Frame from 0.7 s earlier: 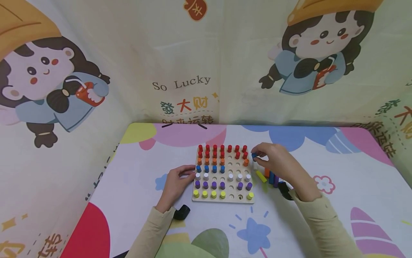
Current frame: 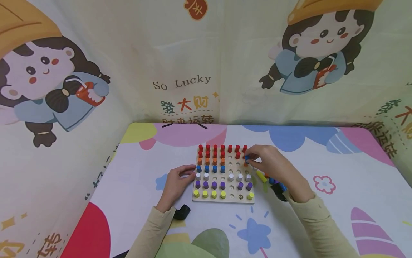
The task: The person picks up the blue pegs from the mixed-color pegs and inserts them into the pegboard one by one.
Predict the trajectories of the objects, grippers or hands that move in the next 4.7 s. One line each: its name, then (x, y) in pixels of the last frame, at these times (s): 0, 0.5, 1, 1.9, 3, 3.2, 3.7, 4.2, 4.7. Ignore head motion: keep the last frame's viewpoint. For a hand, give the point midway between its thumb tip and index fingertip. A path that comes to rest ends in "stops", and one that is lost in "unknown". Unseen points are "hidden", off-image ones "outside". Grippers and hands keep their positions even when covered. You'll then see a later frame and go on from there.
blue wooden peg: (247, 158) (241, 162) (236, 164) (232, 168) stops
right hand: (247, 162) (242, 165) (237, 168) (233, 172) (231, 172) (231, 172) (235, 170) (247, 169) (258, 168)

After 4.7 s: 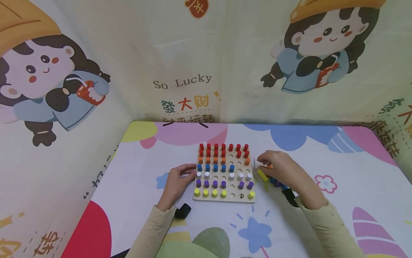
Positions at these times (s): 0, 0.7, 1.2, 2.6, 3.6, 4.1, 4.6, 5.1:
blue wooden peg: (273, 181) (273, 181) (273, 176) (271, 174) (270, 169) (269, 164) (264, 161) (260, 159)
right hand: (259, 168) (267, 174) (271, 178) (269, 177) (269, 171) (267, 168) (262, 165) (259, 164)

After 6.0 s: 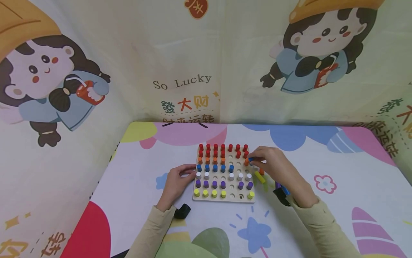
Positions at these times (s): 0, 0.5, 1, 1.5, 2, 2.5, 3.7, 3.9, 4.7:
blue wooden peg: (251, 159) (246, 163) (243, 164) (241, 166) stops
right hand: (251, 164) (247, 165) (243, 167) (241, 168) (240, 169) stops

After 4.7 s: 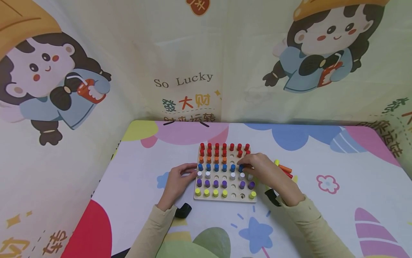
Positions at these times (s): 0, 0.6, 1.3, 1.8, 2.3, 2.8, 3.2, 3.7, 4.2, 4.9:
right hand: (241, 171) (245, 170) (256, 171) (265, 173) (274, 176) (280, 182) (283, 185) stops

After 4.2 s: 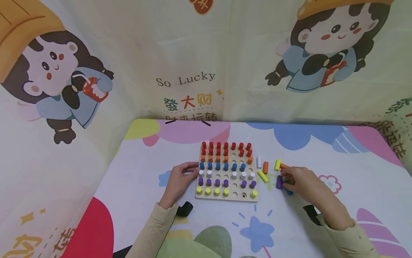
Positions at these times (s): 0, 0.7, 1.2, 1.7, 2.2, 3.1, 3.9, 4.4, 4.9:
blue wooden peg: (288, 188) (288, 187) (288, 183) (286, 178) (280, 171) (268, 168) (259, 166) (254, 166) (252, 167)
right hand: (284, 185) (284, 184) (285, 184) (284, 178) (278, 172) (268, 168) (259, 168) (255, 168) (253, 169)

